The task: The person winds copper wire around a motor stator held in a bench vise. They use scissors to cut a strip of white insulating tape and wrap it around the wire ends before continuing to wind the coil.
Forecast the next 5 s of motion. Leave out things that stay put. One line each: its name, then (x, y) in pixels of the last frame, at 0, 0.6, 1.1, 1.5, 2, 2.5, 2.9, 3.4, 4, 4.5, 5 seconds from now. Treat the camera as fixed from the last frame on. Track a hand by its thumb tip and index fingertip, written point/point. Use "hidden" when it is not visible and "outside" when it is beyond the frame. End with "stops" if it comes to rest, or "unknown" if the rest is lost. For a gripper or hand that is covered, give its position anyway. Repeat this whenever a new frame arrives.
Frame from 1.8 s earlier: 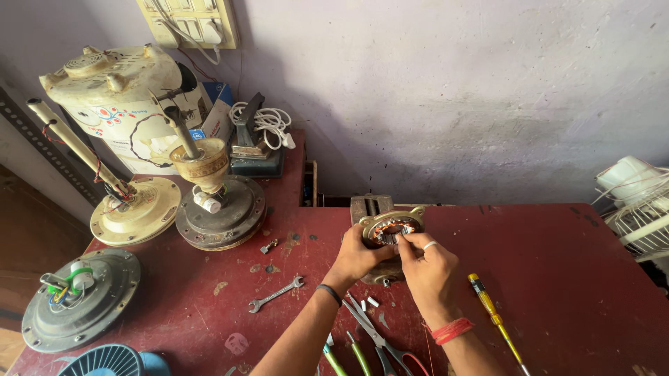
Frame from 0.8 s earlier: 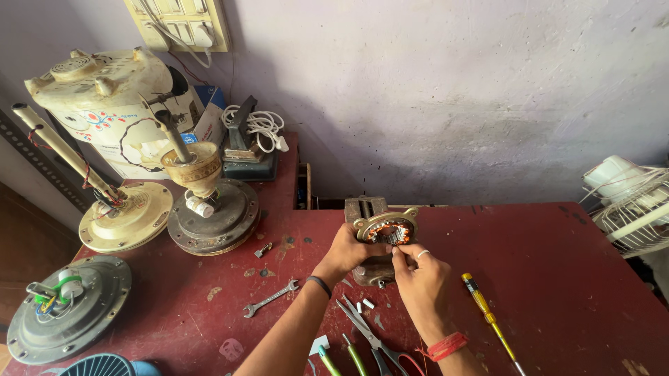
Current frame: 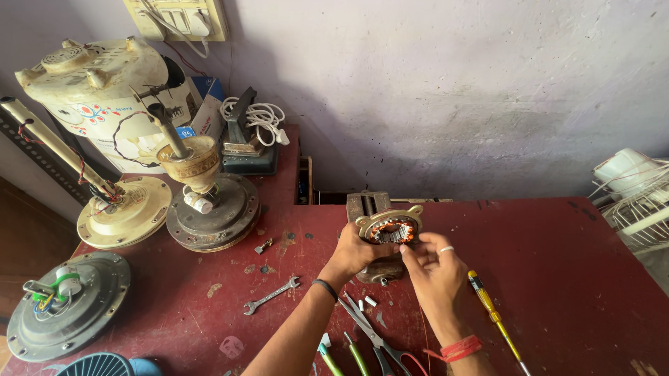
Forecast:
thin copper wire strand: (424, 329) (423, 316) (418, 315) (430, 333) (425, 325) (428, 327) (424, 312) (424, 308) (426, 315) (426, 319) (428, 325)
right hand: (405, 249)/(418, 238) (409, 254)/(424, 238) (406, 245)/(419, 245) (411, 250)/(421, 252) (409, 246)/(416, 248) (409, 250)/(424, 244) (402, 244)/(417, 205) (404, 244)/(400, 219) (405, 247)/(402, 226) (405, 247)/(404, 221) (406, 241)/(425, 210)

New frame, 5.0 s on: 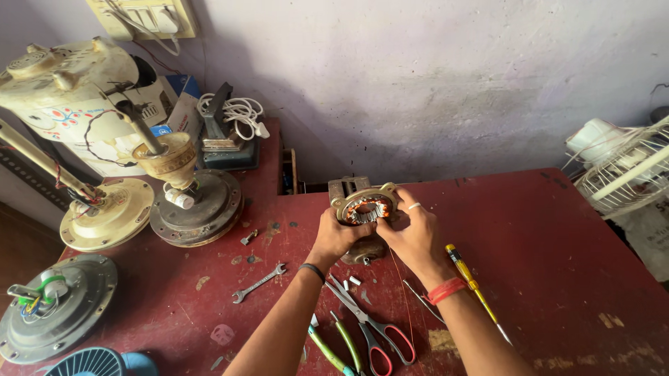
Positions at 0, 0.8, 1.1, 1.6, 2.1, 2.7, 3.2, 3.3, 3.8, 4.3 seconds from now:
thin copper wire strand: (405, 296) (398, 286) (403, 280) (413, 299) (410, 279) (396, 260) (394, 252) (395, 254) (397, 262) (397, 262)
left hand: (375, 228)/(370, 213) (373, 229)/(369, 210) (374, 228)/(369, 209) (376, 228)/(369, 214) (377, 230)/(371, 216) (374, 228)/(371, 211) (374, 229)/(363, 212) (374, 228)/(362, 213) (353, 226)/(331, 195) (351, 289)/(350, 277)
right hand: (380, 220)/(396, 189) (386, 229)/(401, 207) (406, 277)/(407, 270) (439, 367)/(440, 366) (429, 314)/(434, 293) (380, 227)/(375, 188) (381, 226)/(384, 199) (381, 226)/(387, 199) (394, 229)/(399, 199) (446, 279)/(446, 271)

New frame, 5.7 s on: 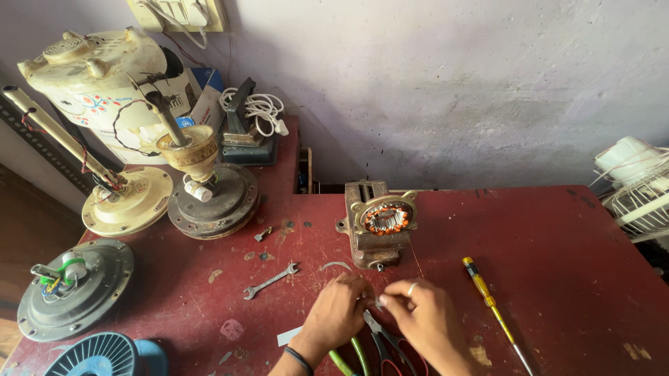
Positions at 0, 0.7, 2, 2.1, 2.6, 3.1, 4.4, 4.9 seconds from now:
thin copper wire strand: (418, 266) (418, 266) (400, 280) (402, 280) (434, 313) (415, 310) (415, 321) (406, 296)
small folded white insulation piece: (378, 303) hidden (318, 265) stops
left hand: (369, 303)/(369, 300) (392, 257)/(366, 195) (401, 233)/(389, 210) (401, 233)/(389, 211) (391, 228)/(388, 215) (390, 232)/(387, 214) (390, 238)/(389, 221) (392, 235)/(388, 214)
right hand: (385, 295)/(390, 288) (409, 246)/(417, 234) (404, 311)/(404, 305) (407, 304)/(405, 303) (403, 236)/(405, 229) (390, 221)/(392, 212) (395, 228)/(400, 225) (399, 252)/(403, 244)

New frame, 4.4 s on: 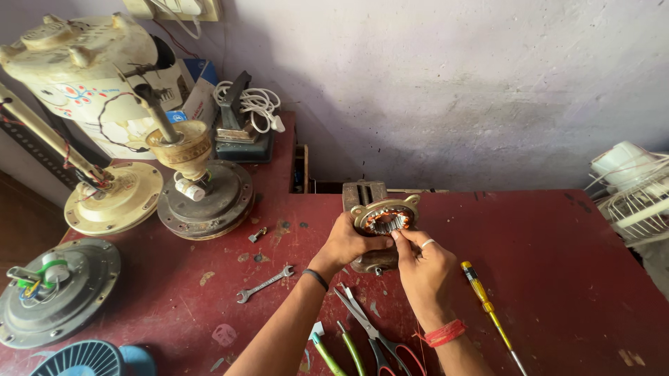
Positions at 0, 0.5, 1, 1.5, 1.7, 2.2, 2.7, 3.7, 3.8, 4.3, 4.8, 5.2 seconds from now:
thin copper wire strand: (419, 334) (408, 308) (418, 331) (418, 314) (416, 307) (418, 304) (418, 306) (419, 305) (421, 307) (412, 304) stops
left hand: (390, 243)/(389, 225) (392, 241)/(388, 218) (392, 240)/(388, 220) (391, 239)/(388, 219) (394, 242)/(387, 219) (392, 240)/(388, 223) (394, 240)/(387, 226) (394, 239)/(390, 226) (394, 240)/(390, 226) (339, 271)/(331, 235) (317, 279)/(313, 259) (340, 297)/(348, 278)
right hand: (396, 234)/(401, 230) (398, 258)/(403, 249) (400, 242)/(403, 236) (405, 239)/(415, 225) (401, 240)/(423, 200) (399, 234)/(394, 214) (400, 235)/(393, 224) (404, 237)/(399, 224) (404, 237)/(399, 225) (423, 255)/(432, 223) (447, 288)/(448, 279) (435, 299)/(436, 289)

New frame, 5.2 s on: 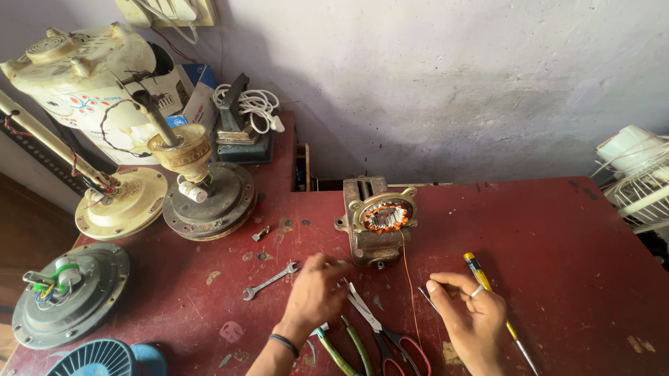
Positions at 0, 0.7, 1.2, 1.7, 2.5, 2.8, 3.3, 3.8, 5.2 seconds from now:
small folded white insulation piece: (350, 285) (382, 270) (394, 248) (390, 230) (390, 229) (388, 228) (387, 227) (388, 229) hidden
left hand: (341, 289)/(348, 270) (387, 277)/(384, 259) (379, 264)/(364, 225) (368, 233)/(369, 197) (387, 221)/(380, 209) (384, 217)/(379, 208) stops
right hand: (433, 287)/(434, 277) (394, 275)/(391, 269) (400, 249)/(399, 245) (393, 237)/(396, 233) (393, 234)/(396, 232) (391, 233)/(395, 232) (389, 232)/(393, 232) (393, 233)/(395, 229) (384, 225)/(391, 231)

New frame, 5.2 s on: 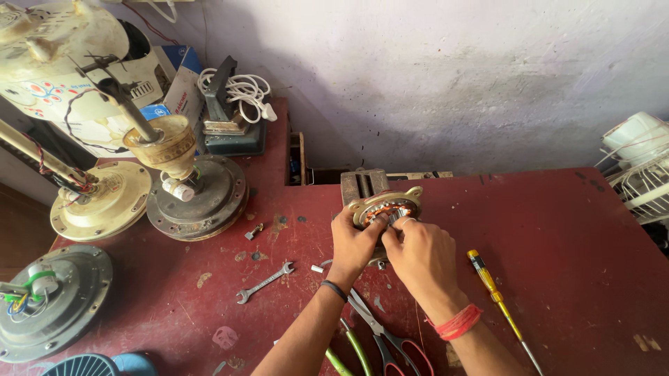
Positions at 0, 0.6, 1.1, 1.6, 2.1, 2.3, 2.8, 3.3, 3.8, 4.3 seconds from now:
left hand: (383, 216)/(380, 206) (383, 216)/(380, 207) (387, 218)/(381, 209) (386, 219)/(379, 211) (391, 226)/(382, 212) (391, 225)/(383, 210) (393, 225)/(383, 211) (383, 226)/(379, 209) stops
right hand: (388, 228)/(394, 234) (392, 228)/(398, 232) (392, 232)/(397, 231) (392, 237)/(415, 197) (393, 237)/(399, 207) stops

